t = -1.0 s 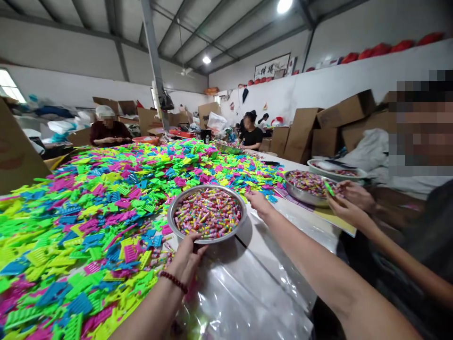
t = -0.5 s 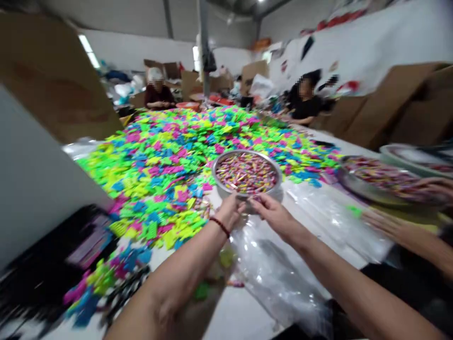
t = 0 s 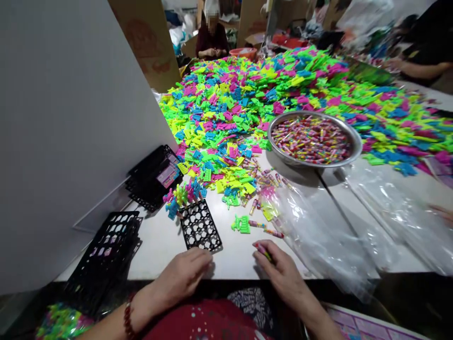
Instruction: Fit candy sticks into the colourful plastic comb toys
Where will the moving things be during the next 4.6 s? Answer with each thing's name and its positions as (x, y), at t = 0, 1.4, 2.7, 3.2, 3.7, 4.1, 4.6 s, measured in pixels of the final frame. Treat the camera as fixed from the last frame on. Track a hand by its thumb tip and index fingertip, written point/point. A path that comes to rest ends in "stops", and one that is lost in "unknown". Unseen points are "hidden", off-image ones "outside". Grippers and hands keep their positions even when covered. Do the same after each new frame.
black perforated holder tray: (200, 227) (186, 245) (187, 246) (187, 246) (189, 247) (187, 239) (185, 241)
green comb toy with candy stick fitted: (243, 225) (239, 220) (190, 219) (189, 214) (184, 218) (172, 210) (172, 210)
yellow comb toy with candy stick fitted: (268, 212) (268, 212) (268, 212) (268, 212) (268, 212) (268, 212) (277, 210)
left hand: (207, 266)/(216, 266) (181, 257)/(186, 250) (184, 225)/(184, 231) (185, 226)/(183, 232) (183, 226)/(183, 229) (179, 221)/(176, 227) (178, 221)/(174, 229)
right hand: (256, 251)/(252, 250) (252, 221)/(248, 218) (190, 224)/(185, 222) (192, 223)/(187, 223) (189, 225)/(187, 222) (264, 221)/(264, 222) (288, 219)/(288, 218)

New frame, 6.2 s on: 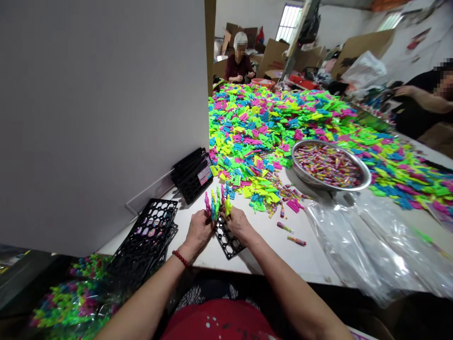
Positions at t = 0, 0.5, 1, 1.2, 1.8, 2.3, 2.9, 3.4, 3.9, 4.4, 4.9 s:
yellow comb toy with candy stick fitted: (227, 208) (225, 210) (225, 210) (226, 208) (236, 210) (219, 223) (221, 222) (218, 221) (211, 217) stops
candy stick with red tip: hidden hidden hidden hidden hidden hidden hidden hidden hidden (294, 209) (307, 262)
right hand: (222, 213)/(219, 212) (225, 217)/(221, 218) (225, 216)/(220, 217) (225, 215)/(220, 216) (226, 217)/(223, 217) (219, 230)/(216, 235) (221, 228)/(217, 233) (218, 228)/(214, 231) (278, 211)/(273, 208) (297, 215)/(291, 209) (315, 254)/(304, 245)

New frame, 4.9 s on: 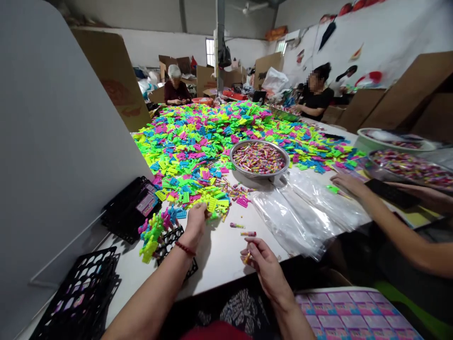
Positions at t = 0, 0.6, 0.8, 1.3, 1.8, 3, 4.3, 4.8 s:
yellow plastic comb toy: (210, 207) (196, 266) (195, 275) (196, 277) (198, 274) (203, 279) (203, 281) (214, 245)
candy stick with red tip: (248, 255) (213, 266) (209, 274) (216, 278) (215, 274) (216, 280) (214, 282) (227, 243)
left hand: (210, 204)/(207, 209) (203, 268)/(201, 258) (204, 277)/(204, 264) (206, 278)/(203, 268) (206, 281)/(206, 270) (209, 277)/(203, 268) (212, 280)/(204, 271) (212, 228)/(214, 225)
right hand: (250, 245)/(246, 240) (214, 270)/(211, 259) (211, 277)/(208, 266) (210, 281)/(213, 272) (215, 277)/(215, 273) (218, 279)/(218, 274) (212, 283)/(213, 285) (250, 232)/(248, 233)

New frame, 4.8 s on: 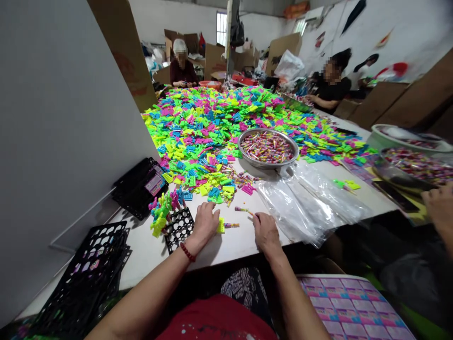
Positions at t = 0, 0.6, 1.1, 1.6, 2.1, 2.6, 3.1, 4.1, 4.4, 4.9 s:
yellow plastic comb toy: hidden (219, 180) (219, 235) (217, 251) (214, 258) (216, 264) (216, 262) (216, 255) (259, 209) (261, 208)
candy stick with red tip: (252, 218) (258, 238) (237, 245) (228, 257) (228, 260) (228, 266) (227, 264) (224, 258) (247, 239) (270, 220)
left hand: (218, 210)/(219, 208) (231, 186)/(227, 190) (224, 246)/(220, 234) (222, 256)/(221, 248) (221, 275)/(219, 247) (221, 264)/(221, 250) (222, 262)/(220, 248) (220, 245)/(218, 234) (210, 221)/(209, 224) (218, 194)/(213, 193)
right hand: (255, 217)/(251, 218) (263, 232)/(258, 228) (236, 246)/(231, 237) (229, 260)/(224, 250) (230, 262)/(228, 257) (230, 262)/(227, 267) (229, 259)/(227, 266) (228, 253)/(227, 261) (249, 222)/(246, 216) (240, 206)/(235, 202)

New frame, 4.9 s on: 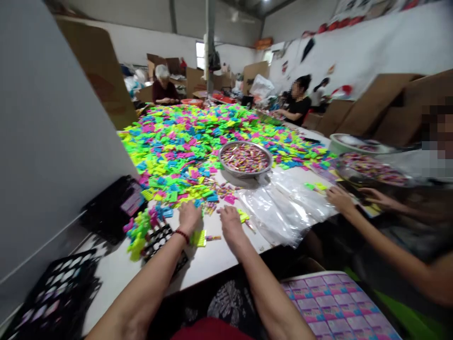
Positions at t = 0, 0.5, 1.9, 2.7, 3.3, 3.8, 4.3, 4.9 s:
blue plastic comb toy: hidden hidden (205, 262) (210, 269) (209, 273) (212, 272) (213, 281) (209, 285)
candy stick with purple tip: (223, 219) (225, 218) (218, 266) (220, 271) (219, 274) (224, 276) (222, 282) (219, 291)
right hand: (221, 217)/(216, 214) (226, 224)/(222, 214) (219, 271)/(216, 265) (222, 272)/(221, 267) (222, 278)/(223, 275) (225, 277)/(226, 277) (225, 282)/(226, 280) (218, 290)/(220, 294)

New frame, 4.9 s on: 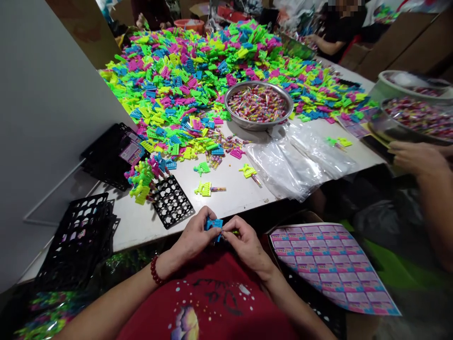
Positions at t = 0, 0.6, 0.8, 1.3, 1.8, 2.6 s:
blue plastic comb toy: (214, 227) (215, 234) (215, 235) stops
right hand: (223, 231)/(225, 234) (229, 224)/(228, 220) (227, 224)/(225, 221) (226, 226)/(224, 223) (224, 228)/(222, 226) (229, 228)/(225, 227)

